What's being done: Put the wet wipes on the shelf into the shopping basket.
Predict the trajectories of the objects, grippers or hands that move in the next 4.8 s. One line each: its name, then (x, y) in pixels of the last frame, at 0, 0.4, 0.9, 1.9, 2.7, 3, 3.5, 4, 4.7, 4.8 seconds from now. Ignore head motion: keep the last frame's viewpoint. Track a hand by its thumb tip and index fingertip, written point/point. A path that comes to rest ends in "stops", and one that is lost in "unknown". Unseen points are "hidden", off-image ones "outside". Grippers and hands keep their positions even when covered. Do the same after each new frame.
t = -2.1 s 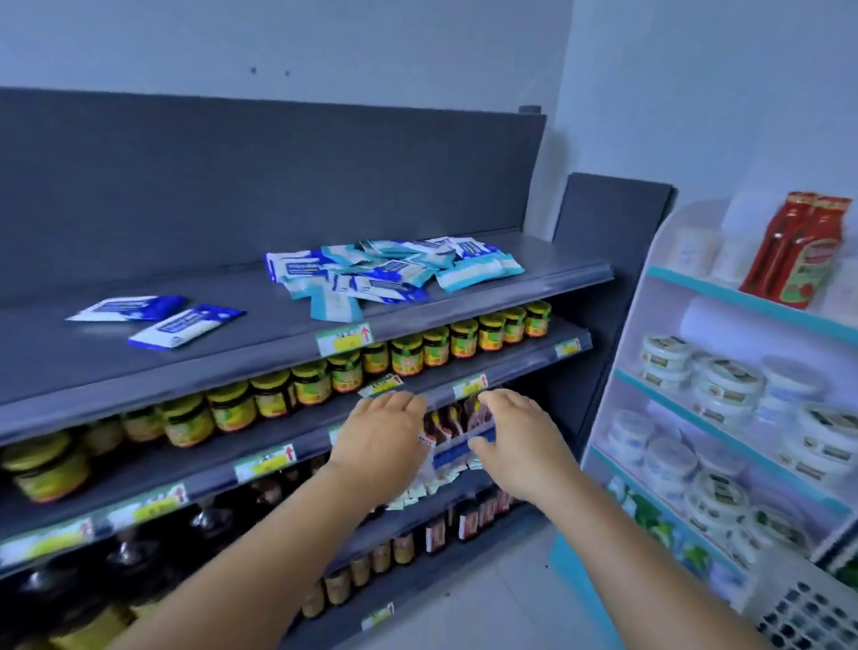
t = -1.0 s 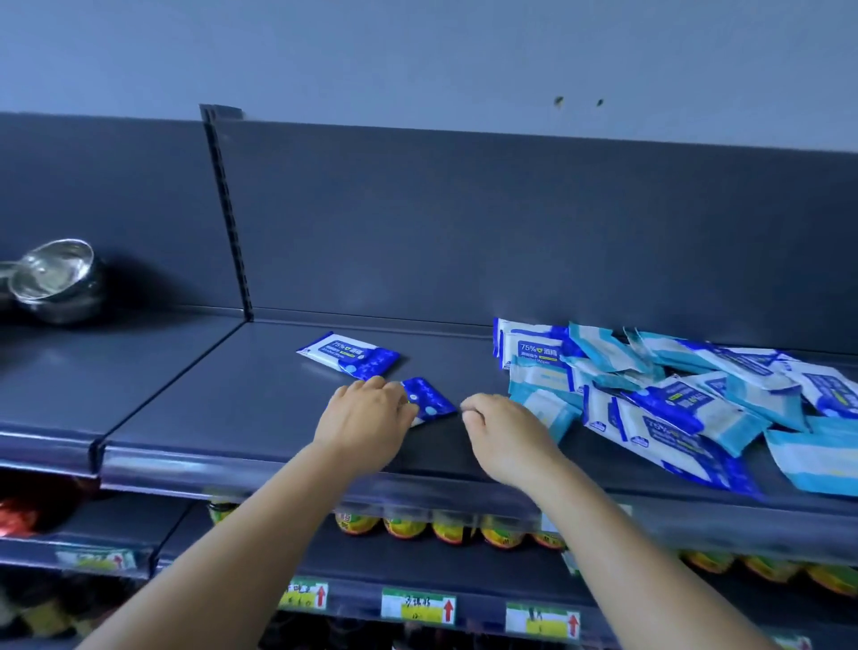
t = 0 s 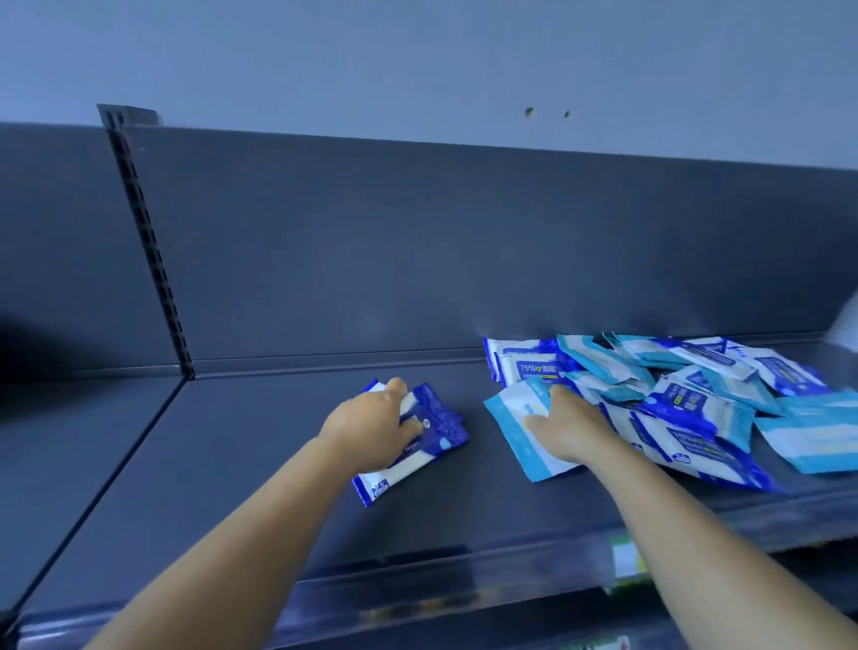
blue and white wet wipe packs: (409, 440) (404, 448) (398, 450) outside hidden hidden hidden hidden hidden hidden
teal and white wet wipe packs: (534, 429) (501, 426) (515, 436) outside hidden hidden hidden hidden hidden hidden
left hand: (418, 414)/(394, 405) (420, 433)/(402, 402) (418, 438)/(384, 414) outside unknown
right hand: (534, 408)/(554, 386) (489, 412)/(502, 401) (496, 426)/(520, 412) outside unknown

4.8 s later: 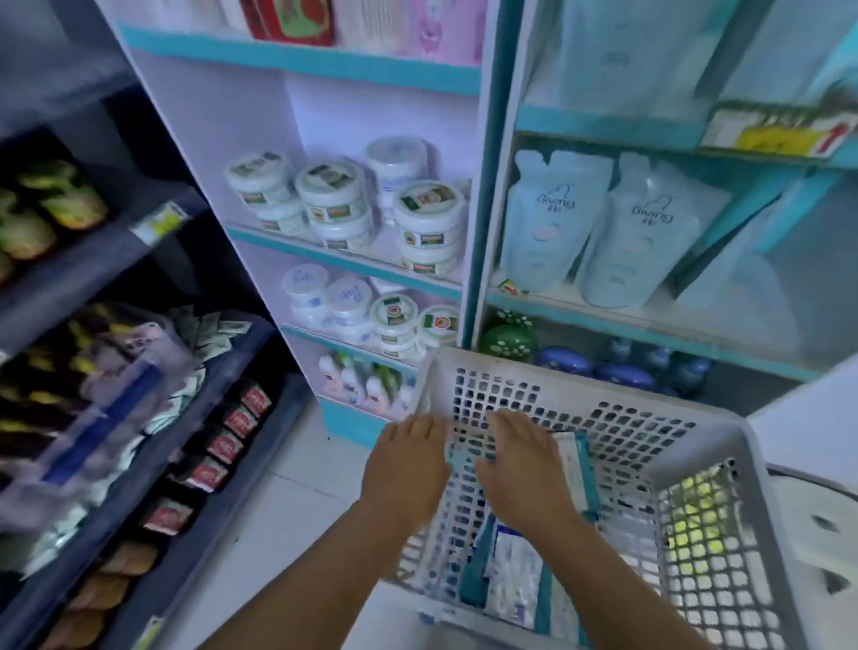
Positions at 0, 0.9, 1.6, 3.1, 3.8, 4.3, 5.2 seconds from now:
blue alcohol wipe packs: outside outside outside outside hidden hidden (382, 361)
blue and teal wet wipe packs: hidden outside outside outside outside outside (493, 305)
left hand: (450, 448)/(446, 399) outside outside unknown
right hand: (475, 444)/(490, 396) outside outside outside outside outside (530, 323)/(529, 303)

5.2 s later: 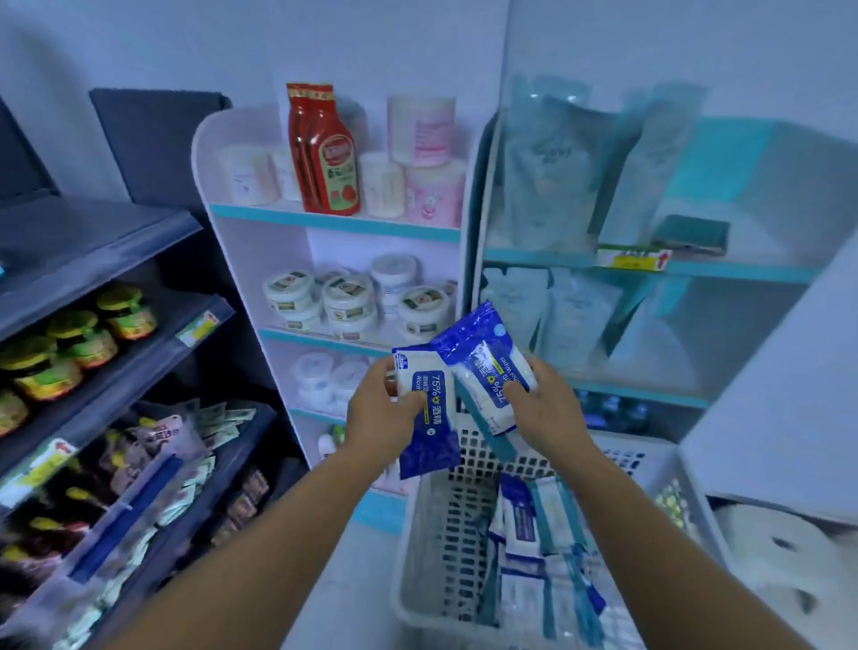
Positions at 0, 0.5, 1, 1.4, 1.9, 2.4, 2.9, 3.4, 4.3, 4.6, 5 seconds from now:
blue alcohol wipe packs: (426, 410) (541, 496) (530, 587) (532, 603) (537, 593) hidden hidden hidden hidden hidden hidden
blue and teal wet wipe packs: (488, 371) (587, 485) (567, 581) (572, 620) (585, 610) hidden hidden hidden hidden hidden hidden
left hand: (420, 390)/(411, 364) (534, 483)/(527, 462) (528, 568)/(517, 551) (524, 604)/(508, 544) (507, 534)/(508, 485) (322, 481)/(312, 426) outside outside outside outside outside
right hand: (510, 381)/(508, 369) (596, 504)/(598, 495) (584, 595)/(585, 582) (591, 614)/(595, 593) (547, 533)/(548, 508) (351, 464)/(360, 423) outside outside outside outside outside

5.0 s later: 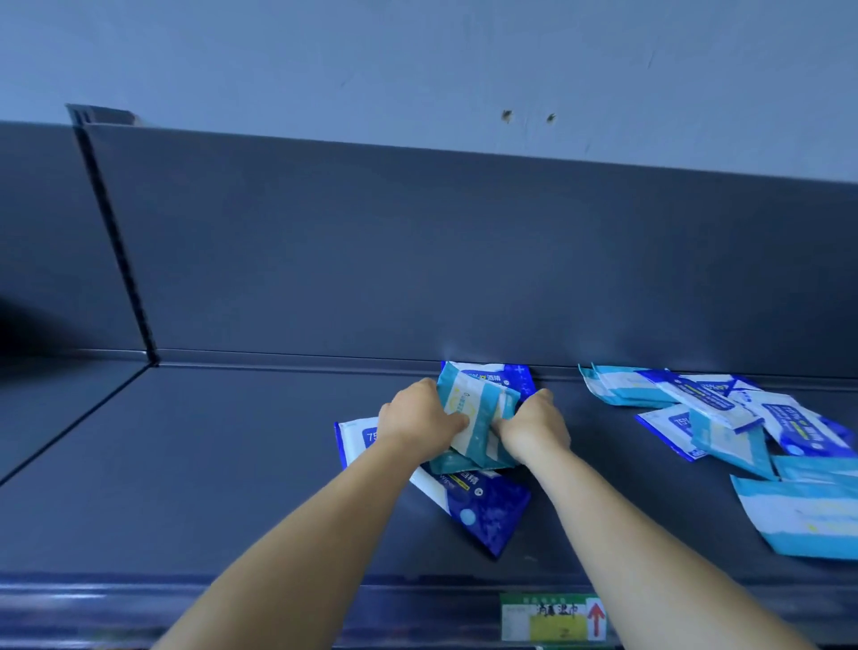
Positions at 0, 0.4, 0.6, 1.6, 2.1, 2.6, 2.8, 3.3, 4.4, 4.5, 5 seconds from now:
teal wipe pack bunched with blue pack: (469, 415) (409, 394) (385, 434) (373, 453) (364, 398) (600, 440) (802, 558) hidden hidden hidden hidden
teal and white wet wipe packs: (500, 429) (501, 421) (482, 466) (470, 504) (497, 440) (748, 543) outside hidden hidden hidden hidden
left hand: (464, 413)/(444, 405) (377, 393)/(383, 398) (366, 429)/(363, 432) (356, 449)/(362, 442) (341, 398)/(347, 375) (569, 436)/(568, 409) (743, 537)/(750, 509) unknown
right hand: (498, 419)/(529, 407) (528, 395)/(516, 402) (470, 448)/(466, 423) (444, 499)/(434, 408) (490, 421)/(499, 399) (727, 495)/(760, 487) outside unknown

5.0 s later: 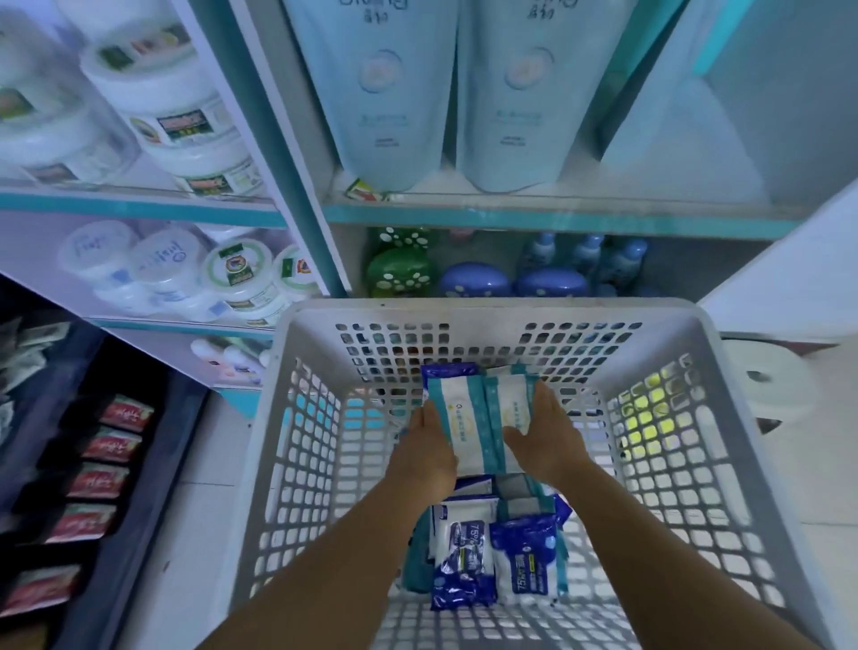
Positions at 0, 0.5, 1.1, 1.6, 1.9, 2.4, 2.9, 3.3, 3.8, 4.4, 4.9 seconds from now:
left hand: (453, 459)/(441, 404) (229, 457)/(226, 362) unknown
right hand: (500, 428)/(526, 384) (277, 419)/(301, 365) unknown

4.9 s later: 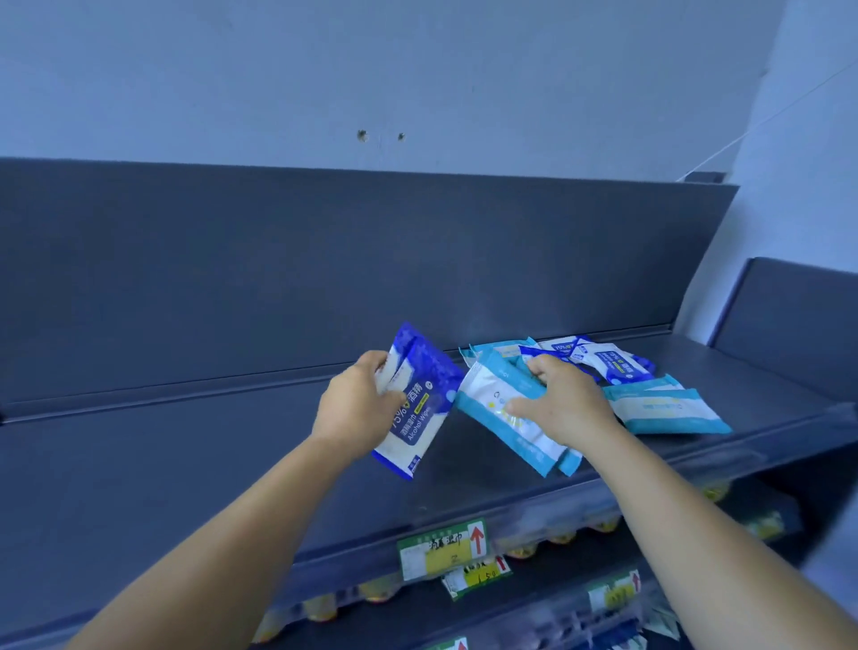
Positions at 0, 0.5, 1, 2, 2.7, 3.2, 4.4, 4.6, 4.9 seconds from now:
blue and white wet wipe packs: (416, 399) (634, 482) outside hidden hidden hidden hidden hidden hidden
teal and white wet wipe packs: (516, 413) (781, 527) hidden hidden hidden hidden hidden hidden hidden
left hand: (396, 391)/(396, 363) (614, 461)/(604, 417) outside unknown
right hand: (506, 402)/(523, 380) (804, 495)/(815, 477) outside unknown

